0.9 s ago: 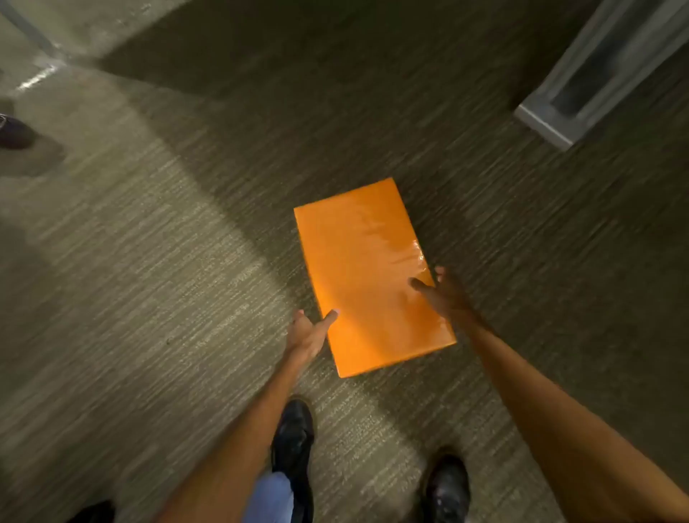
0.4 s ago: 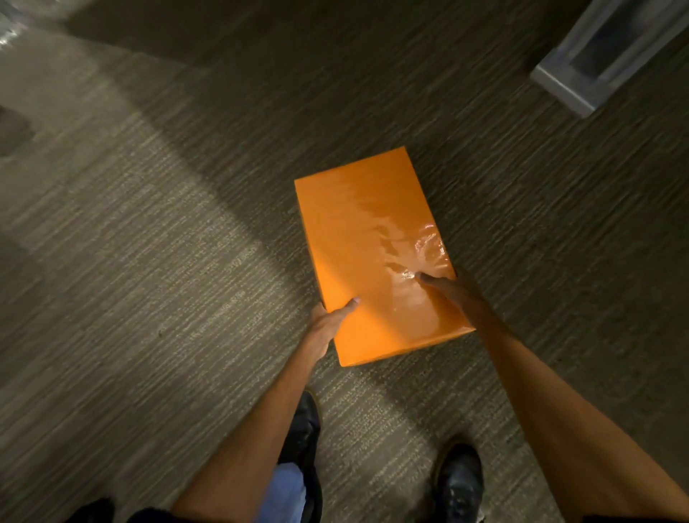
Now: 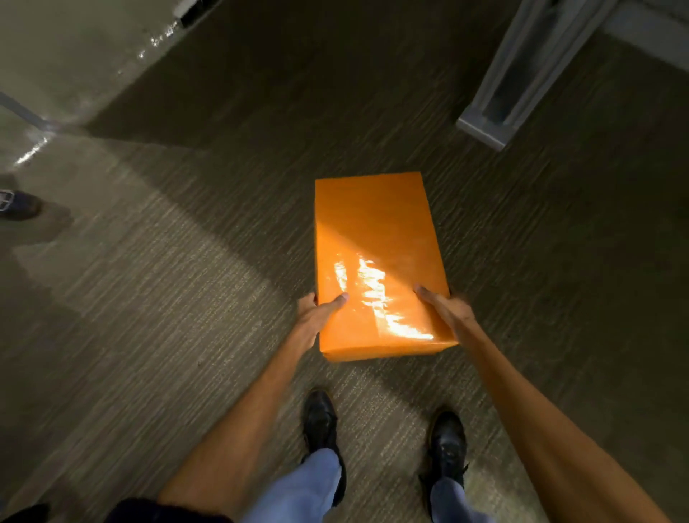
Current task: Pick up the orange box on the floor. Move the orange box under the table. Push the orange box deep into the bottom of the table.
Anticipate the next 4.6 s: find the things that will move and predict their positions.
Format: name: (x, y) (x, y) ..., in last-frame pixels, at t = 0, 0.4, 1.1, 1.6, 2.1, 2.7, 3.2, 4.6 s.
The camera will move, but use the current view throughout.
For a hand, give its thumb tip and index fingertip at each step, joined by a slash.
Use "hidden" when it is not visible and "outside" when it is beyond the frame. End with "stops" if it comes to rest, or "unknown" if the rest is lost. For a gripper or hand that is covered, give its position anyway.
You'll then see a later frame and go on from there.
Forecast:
orange box: (380, 264) (483, 254) outside outside outside outside outside outside
left hand: (348, 299)/(337, 297) (415, 300)/(406, 283) outside outside outside outside outside outside
right hand: (418, 288)/(431, 290) (540, 296)/(555, 309) outside outside outside outside outside outside

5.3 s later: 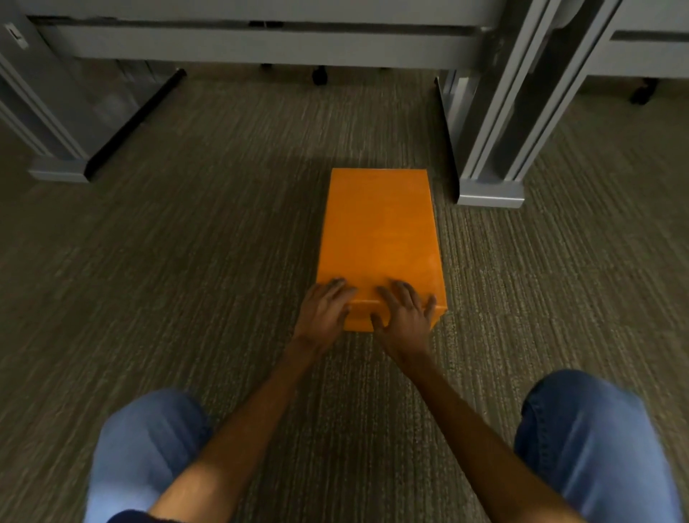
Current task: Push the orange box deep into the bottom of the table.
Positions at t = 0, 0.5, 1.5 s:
orange box: (381, 243) (381, 242) (383, 183)
left hand: (349, 309)/(352, 291) (347, 307)/(353, 293) (365, 237)/(356, 207)
right hand: (373, 315)/(380, 289) (375, 310)/(380, 290) (378, 234)/(384, 205)

